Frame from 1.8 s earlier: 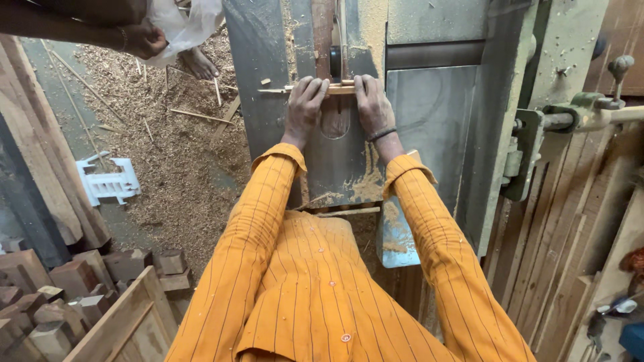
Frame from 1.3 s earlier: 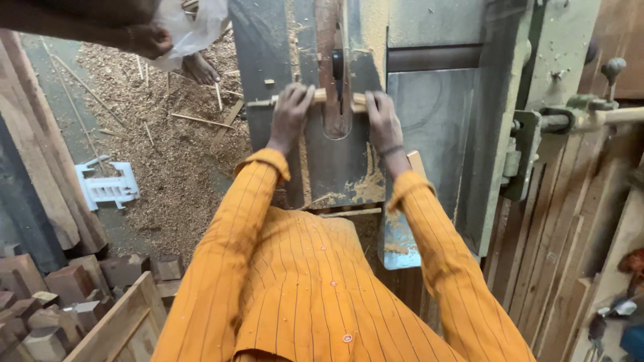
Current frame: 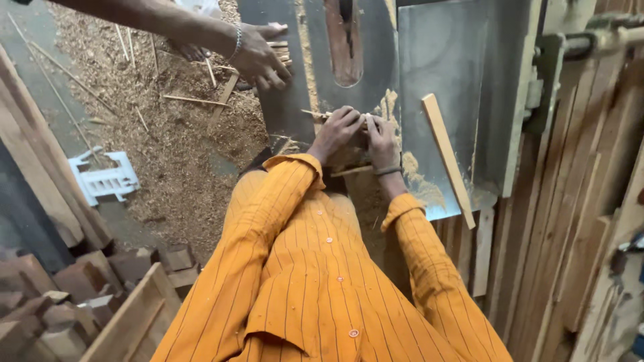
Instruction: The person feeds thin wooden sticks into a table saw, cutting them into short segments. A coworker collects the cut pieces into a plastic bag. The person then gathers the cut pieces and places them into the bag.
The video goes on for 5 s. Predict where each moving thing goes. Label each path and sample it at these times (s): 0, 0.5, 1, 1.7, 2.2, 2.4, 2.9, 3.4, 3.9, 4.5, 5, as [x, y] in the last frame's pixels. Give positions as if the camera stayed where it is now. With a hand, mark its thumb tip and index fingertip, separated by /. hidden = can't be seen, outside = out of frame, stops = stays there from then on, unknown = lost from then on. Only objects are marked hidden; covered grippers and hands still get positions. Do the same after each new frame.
bundle of thin wooden sticks: [352, 120] [351, 121] [350, 80] [352, 37] [349, 30] [350, 29] [350, 23] [348, 19] [350, 75] [345, 124] [350, 132]
left hand: [357, 135]/[365, 116] [332, 124]/[338, 112] [327, 85]/[335, 74] [328, 42]/[335, 32] [330, 31]/[334, 21] [333, 28]/[334, 23] [328, 17]/[327, 12] [322, 16]/[323, 12] [323, 64]/[331, 60] [310, 114]/[311, 108] [351, 119]/[350, 116]
right hand: [368, 132]/[367, 114] [373, 133]/[368, 115] [372, 90]/[368, 73] [375, 48]/[369, 29] [374, 37]/[370, 17] [374, 33]/[370, 15] [374, 27]/[370, 8] [375, 21]/[371, 3] [380, 83]/[374, 67] [366, 135]/[368, 119] [356, 152]/[358, 145]

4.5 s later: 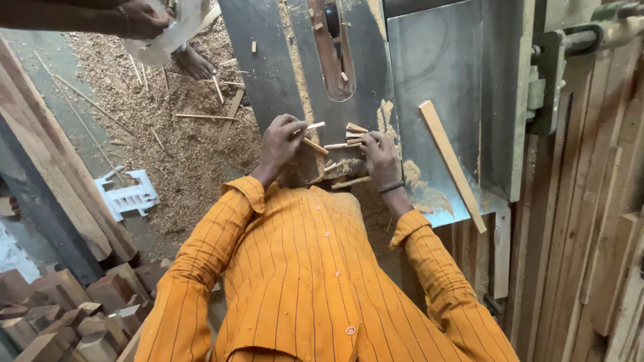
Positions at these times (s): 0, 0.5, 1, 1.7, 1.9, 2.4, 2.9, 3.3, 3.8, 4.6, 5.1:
bundle of thin wooden sticks: [340, 138] [347, 145] [351, 136] [279, 82] [279, 78] hidden hidden hidden hidden hidden hidden
short wooden stick: hidden hidden [395, 149] [345, 56] [343, 53] [356, 60] [336, 118] [281, 63] [273, 62] hidden hidden
thin pointed wooden stick: [314, 146] [314, 146] [314, 146] [314, 146] [314, 146] [314, 146] [314, 146] [314, 146] [299, 149] [304, 244] [298, 226]
left hand: [305, 130]/[306, 125] [345, 133]/[344, 130] [337, 139]/[350, 126] [281, 94]/[275, 74] [278, 90]/[271, 71] [264, 86]/[264, 71] [254, 95]/[255, 85] [241, 114]/[235, 98] [295, 150]/[291, 129] [291, 233]/[295, 232] [277, 202]/[282, 203]
right hand: [363, 147]/[363, 132] [355, 164]/[356, 157] [400, 160]/[403, 155] [366, 56]/[362, 53] [362, 50]/[360, 48] [366, 61]/[364, 59] [338, 123]/[339, 117] [286, 65]/[290, 57] [332, 160]/[339, 145] [316, 233]/[314, 229] [329, 223]/[326, 232]

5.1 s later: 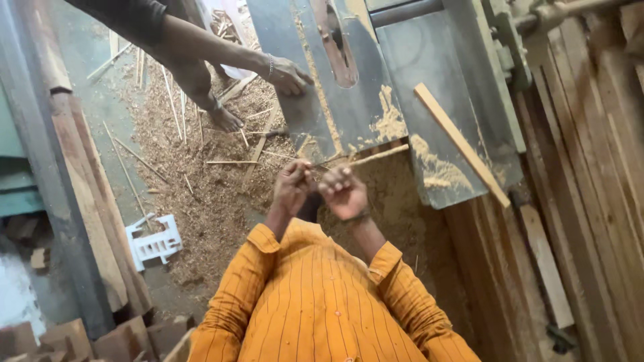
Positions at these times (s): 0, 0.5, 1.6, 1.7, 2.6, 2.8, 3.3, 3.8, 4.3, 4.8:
thin pointed wooden stick: [320, 168] [365, 71] [349, 41] [349, 41] [289, 58] [289, 59] hidden hidden hidden hidden
left hand: [300, 163]/[304, 162] [276, 199]/[278, 204] [305, 217]/[308, 218] [302, 216]/[304, 217] [318, 240]/[321, 241] [341, 259]/[336, 258] [307, 263]/[308, 258] [217, 273]/[221, 269] [132, 262]/[138, 258] [155, 164]/[161, 162]
right hand: [349, 168]/[347, 174] [375, 76]/[373, 72] [355, 38]/[358, 37] [355, 36]/[358, 36] [289, 58]/[295, 56] [310, 101]/[313, 99] [304, 156]/[298, 155] [237, 160]/[245, 158] [231, 162]/[241, 163] [296, 174]/[296, 177]

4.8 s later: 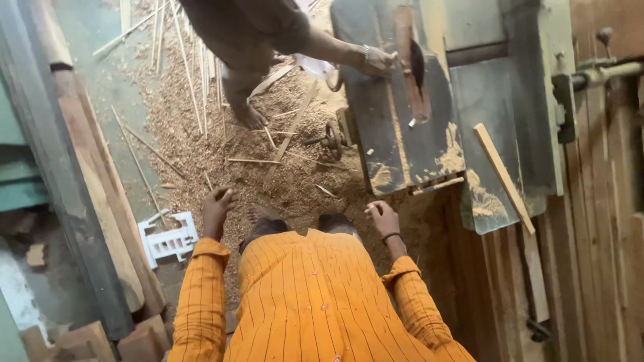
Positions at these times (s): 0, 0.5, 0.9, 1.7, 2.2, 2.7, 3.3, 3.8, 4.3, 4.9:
white plastic bag: [314, 62] [314, 62] [314, 62] [308, 53] [304, 45] [339, 129] [374, 196] [344, 238] [353, 263] [395, 239]
left hand: [232, 185]/[234, 181] [301, 209]/[301, 206] [299, 217]/[297, 212] [311, 73]/[309, 88] [295, 83]/[289, 86] [323, 178]/[322, 159] [363, 244]/[356, 231] [354, 291]/[345, 270] [331, 313]/[310, 295] [389, 283]/[379, 260]
right hand: [370, 202]/[367, 204] [421, 133]/[426, 124] [399, 135]/[404, 122] [385, 176]/[387, 168] [369, 170]/[372, 156] [391, 179]/[389, 168] [375, 194]/[365, 191] [329, 267]/[317, 253] [337, 239]/[324, 229] [373, 207]/[348, 222]

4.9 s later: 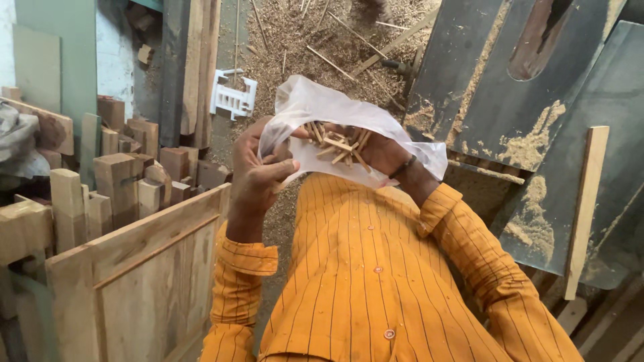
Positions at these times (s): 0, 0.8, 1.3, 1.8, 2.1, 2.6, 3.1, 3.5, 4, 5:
white plastic bag: [340, 136] [351, 141] [311, 169] [315, 142] [343, 141] [360, 152] [381, 178] [360, 211] [351, 236] [222, 247]
left hand: [295, 165]/[299, 136] [316, 186]/[317, 174] [372, 214]/[384, 186] [354, 197]/[364, 145] [307, 166]/[314, 138] [324, 184]/[335, 153] [329, 207]/[345, 178] [425, 303]/[452, 269] [312, 240]/[319, 214] [205, 262]/[223, 248]
right hand: [368, 119]/[337, 123] [329, 143]/[333, 135] [308, 176]/[300, 174] [312, 138]/[303, 133] [338, 122]/[329, 113] [359, 144]/[359, 124] [379, 154]/[380, 148] [361, 184]/[355, 186] [348, 194]/[342, 198] [293, 185]/[286, 188]

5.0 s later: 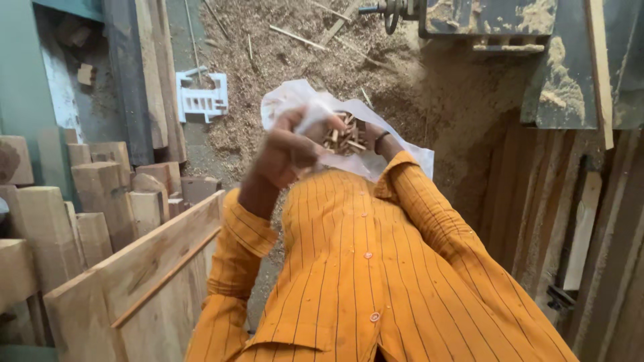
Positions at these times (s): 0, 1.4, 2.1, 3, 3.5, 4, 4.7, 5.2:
white plastic bag: [332, 129] [336, 150] [331, 126] [286, 101] [277, 49] [259, 21] stops
left hand: [320, 149]/[335, 127] [353, 174]/[363, 147] [323, 127]/[324, 123] [252, 94]/[249, 90] [246, 12]/[252, 17] [239, 3]/[251, 15] outside [338, 19]/[328, 30]
right hand: [338, 109]/[326, 120] [355, 114]/[332, 133] [389, 114]/[380, 106] [439, 65]/[427, 64] outside outside [368, 101]/[361, 111] [364, 143]/[355, 147]

